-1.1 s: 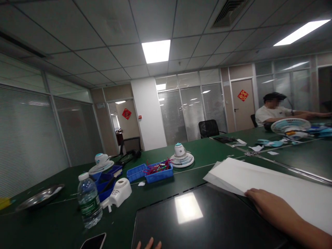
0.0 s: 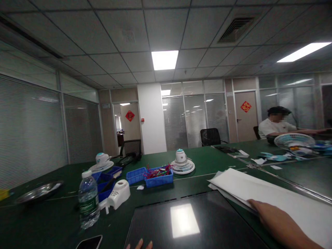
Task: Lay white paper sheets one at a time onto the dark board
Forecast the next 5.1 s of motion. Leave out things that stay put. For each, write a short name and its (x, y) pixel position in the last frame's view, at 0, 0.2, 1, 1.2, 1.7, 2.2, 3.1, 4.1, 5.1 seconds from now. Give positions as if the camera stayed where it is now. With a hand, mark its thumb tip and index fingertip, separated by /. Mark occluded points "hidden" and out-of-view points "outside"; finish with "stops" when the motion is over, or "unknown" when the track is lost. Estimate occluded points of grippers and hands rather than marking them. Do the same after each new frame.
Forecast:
translucent white sheet: (270, 201) (269, 201) outside outside outside outside outside outside hidden
translucent white sheet: hidden hidden hidden hidden hidden (239, 231) (258, 228) outside outside
right hand: (263, 214)/(249, 203) (263, 213)/(248, 197) outside outside (264, 212)/(260, 203) (246, 220)/(245, 220) (262, 217)/(261, 216) outside/(228, 230) outside

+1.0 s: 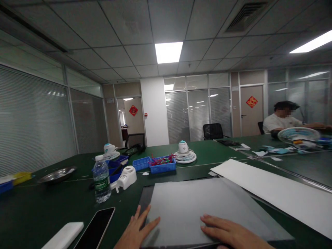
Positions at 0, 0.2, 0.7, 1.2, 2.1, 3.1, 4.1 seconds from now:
translucent white sheet: (205, 211) (200, 216) (193, 219) (193, 219) (193, 219) (193, 219) hidden
translucent white sheet: hidden hidden hidden (230, 192) (247, 193) (198, 221) (188, 240)
left hand: outside/(156, 220) outside/(155, 237) outside/(159, 228) outside/(156, 230) (143, 237)/(147, 232) (142, 231)/(143, 221) (145, 244)/(144, 228)
right hand: outside/(202, 229) (226, 228)/(214, 215) (256, 190)/(254, 184) (239, 193)/(239, 195) (254, 193)/(254, 193) (232, 215)/(222, 200) (236, 224)/(225, 215)

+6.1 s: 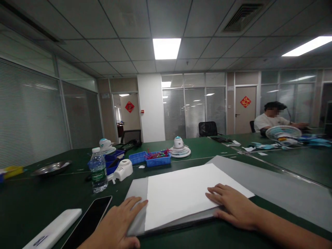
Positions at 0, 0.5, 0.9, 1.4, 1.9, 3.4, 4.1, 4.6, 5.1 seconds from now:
white paper sheet: (189, 192) (177, 192) (173, 196) (177, 196) stops
translucent white sheet: (272, 185) (272, 185) (272, 185) (269, 184) (265, 183) (187, 192) (177, 197) (179, 197) (178, 194)
left hand: (143, 242)/(147, 202) (141, 237)/(144, 210) (141, 236)/(140, 213) (142, 237)/(144, 211) (140, 240)/(144, 211) (139, 241)/(145, 202) (140, 239)/(145, 211) (140, 244)/(144, 204) (142, 239)/(143, 205)
right hand: (216, 216)/(204, 195) (216, 217)/(203, 198) (213, 200)/(211, 189) (230, 181)/(235, 172) (237, 178)/(238, 178) (220, 188)/(216, 184) (218, 201)/(210, 189) (217, 187)/(214, 179) (222, 181)/(214, 177)

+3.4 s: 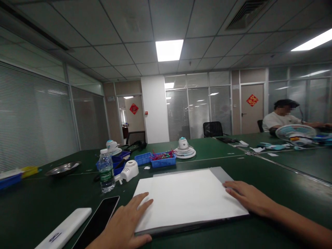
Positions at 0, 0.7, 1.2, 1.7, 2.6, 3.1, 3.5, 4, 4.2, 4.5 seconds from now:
dark glossy board: (187, 227) (187, 227) (187, 227) (187, 227) (192, 208) (193, 225) (225, 208) (244, 211) (248, 212) (247, 209)
white paper sheet: (184, 197) (184, 197) (184, 197) (184, 197) (184, 188) (220, 210) (242, 190) (258, 189) (263, 190) (267, 185)
translucent white sheet: (195, 194) (184, 198) (186, 198) (185, 195) (186, 189) (227, 211) (251, 193) (277, 190) (280, 190) (282, 183)
left hand: (148, 240)/(153, 202) (149, 239)/(152, 211) (149, 243)/(151, 205) (151, 238)/(151, 205) (146, 216)/(150, 219) (166, 201)/(164, 208) (211, 194)/(209, 192) (233, 204)/(240, 200) (232, 202)/(238, 198) (229, 200)/(231, 196)
right hand: (229, 189)/(224, 185) (227, 203)/(218, 191) (226, 189)/(222, 180) (230, 183)/(222, 178) (235, 187)/(224, 175) unknown

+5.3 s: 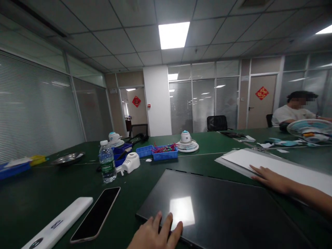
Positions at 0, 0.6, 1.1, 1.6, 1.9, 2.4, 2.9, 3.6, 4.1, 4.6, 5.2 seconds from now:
dark glossy board: (218, 207) (182, 201) (187, 205) stops
white paper sheet: (280, 172) (280, 172) (280, 172) (280, 172) (280, 172) (280, 172) (280, 172) (280, 172) (262, 185) (238, 203) (206, 201)
translucent white sheet: (280, 171) (276, 171) (265, 193) (213, 194) (200, 203) (197, 196) (191, 194) stops
left hand: (169, 239)/(182, 225) (152, 246)/(163, 214) (160, 230)/(159, 201) (156, 218)/(148, 194) (153, 215)/(147, 195) (154, 218)/(153, 198) (158, 228)/(153, 207) (157, 219)/(152, 198) (158, 222)/(152, 199) (156, 221)/(150, 198) (156, 221)/(149, 196)
right hand: (254, 173)/(251, 167) (266, 176)/(257, 171) (232, 193)/(223, 192) (226, 200)/(223, 194) (225, 214)/(214, 197) (225, 212)/(214, 192) (237, 183)/(234, 175) (256, 176)/(254, 168) unknown

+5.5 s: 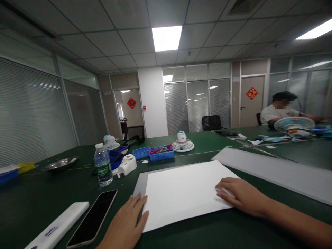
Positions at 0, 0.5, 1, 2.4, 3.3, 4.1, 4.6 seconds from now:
white paper sheet: (187, 192) (186, 186) (179, 188) (179, 191) stops
translucent white sheet: (275, 172) (275, 172) (275, 172) hidden (209, 187) (185, 188) (185, 190)
left hand: (149, 212)/(146, 198) (148, 210)/(145, 197) (154, 226)/(147, 204) (151, 228)/(141, 193) (155, 229)/(144, 196) (148, 213)/(145, 198) (148, 212)/(145, 198)
right hand: (219, 194)/(214, 190) (217, 209)/(206, 190) (218, 213)/(205, 199) unknown

